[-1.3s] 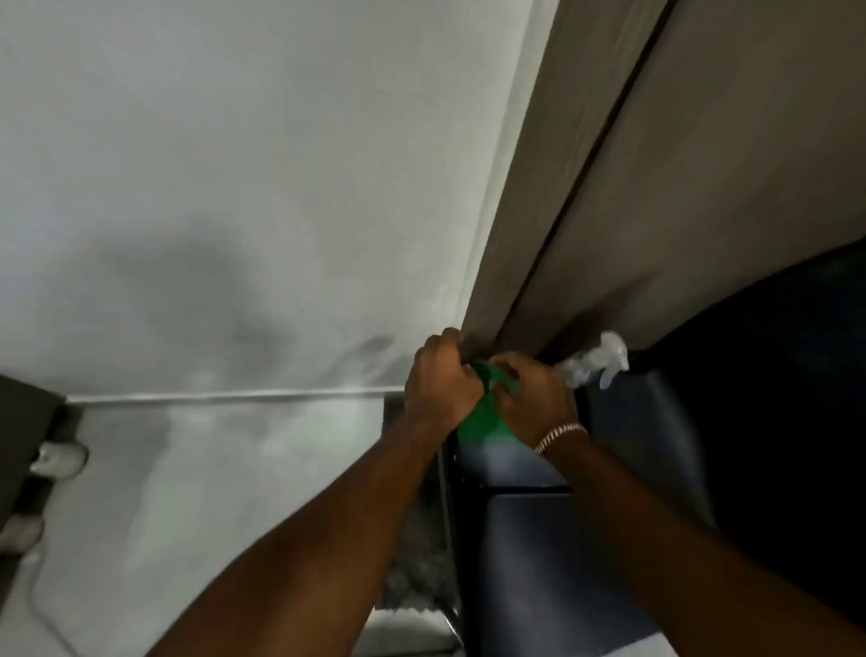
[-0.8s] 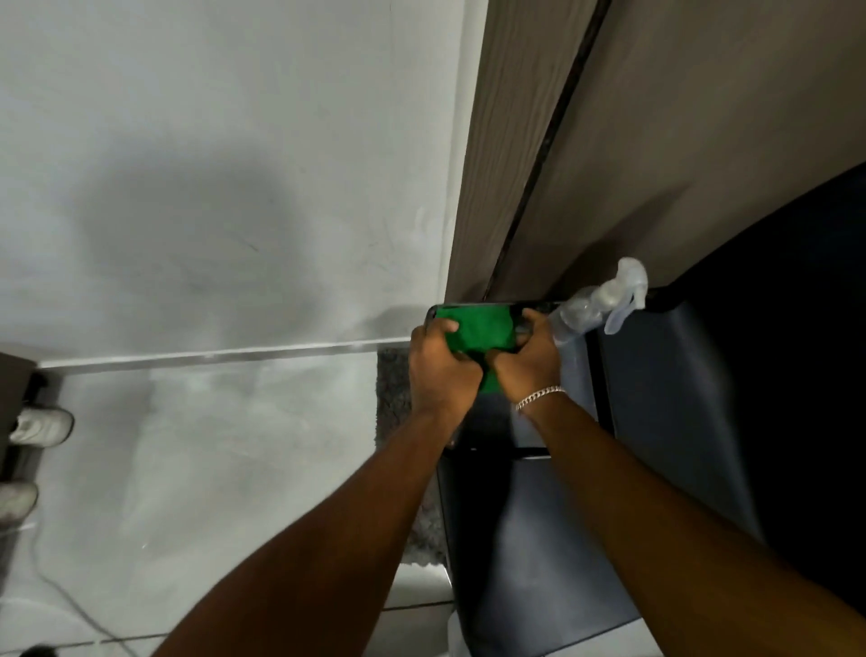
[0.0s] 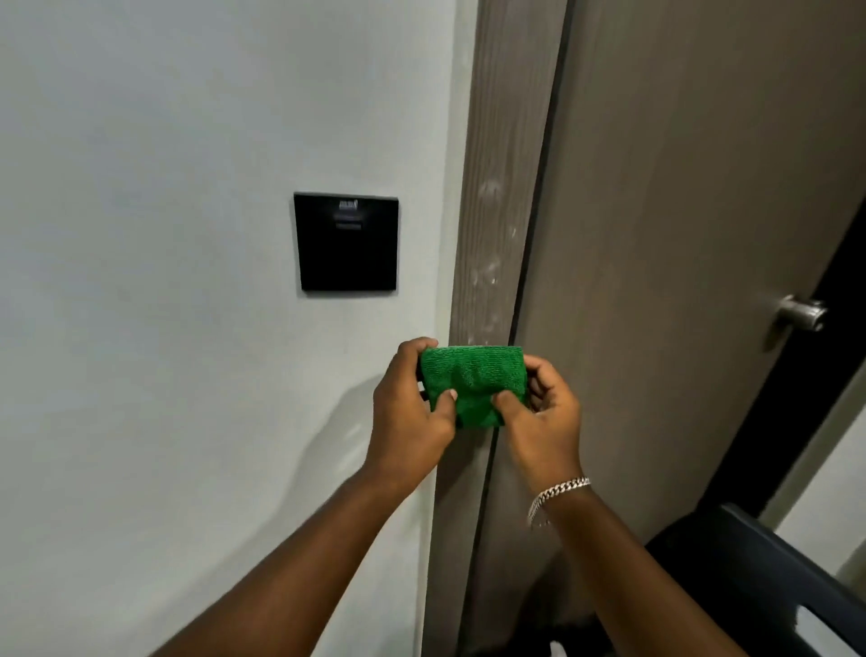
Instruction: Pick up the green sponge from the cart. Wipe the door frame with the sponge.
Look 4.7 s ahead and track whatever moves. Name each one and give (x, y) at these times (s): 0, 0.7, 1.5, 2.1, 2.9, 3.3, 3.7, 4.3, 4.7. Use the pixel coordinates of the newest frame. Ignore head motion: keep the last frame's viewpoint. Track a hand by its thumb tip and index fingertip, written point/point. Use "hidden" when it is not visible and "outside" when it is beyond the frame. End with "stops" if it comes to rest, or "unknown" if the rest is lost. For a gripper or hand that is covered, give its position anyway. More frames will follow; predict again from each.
green sponge: (472, 383) (476, 325) (476, 320) (493, 300) (477, 296) (497, 269) (508, 255) (500, 235) (487, 213)
left hand: (449, 382)/(436, 334) (351, 144)/(370, 51) (348, 151)/(364, 67) (343, 153)/(364, 70) (368, 140)/(365, 62) stops
right hand: (499, 392)/(504, 359) (488, 339)/(497, 301) (440, 309)/(525, 277) (449, 286)/(549, 263) (428, 282)/(527, 255) (448, 248)/(551, 229) (464, 223)/(559, 221) (451, 216)/(553, 189) (432, 215)/(538, 156)

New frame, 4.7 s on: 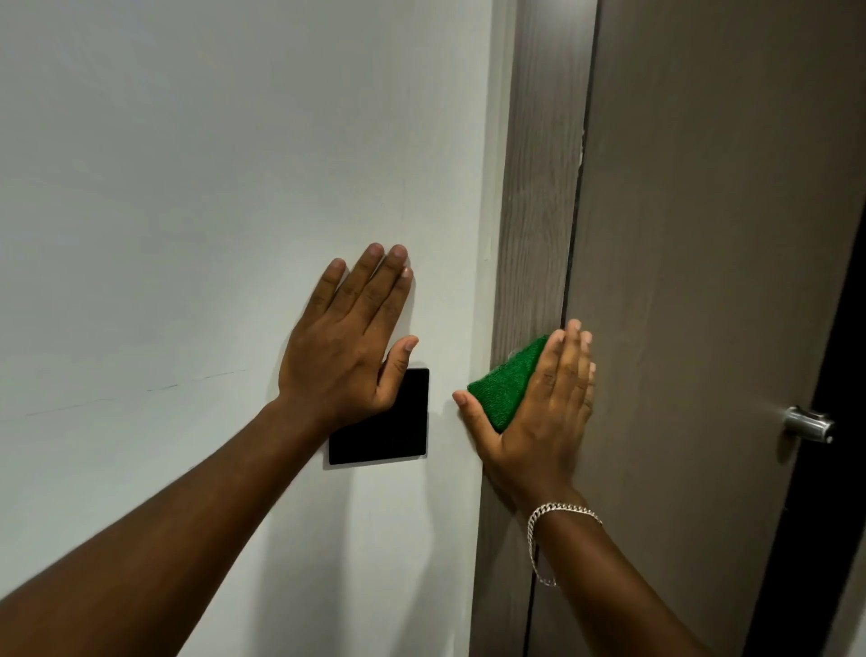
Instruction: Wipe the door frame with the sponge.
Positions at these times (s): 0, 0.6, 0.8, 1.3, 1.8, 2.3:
green sponge: (518, 385) (528, 351) (524, 332) (531, 253) (529, 325) outside
left hand: (408, 331)/(398, 261) (409, 334)/(399, 264) (408, 331)/(397, 262) (403, 328)/(399, 262) (529, 399)/(490, 331) outside
right hand: (464, 387)/(561, 331) (462, 355)/(560, 286) (459, 350)/(533, 261) (474, 250)/(572, 191) (548, 317)/(579, 262) outside

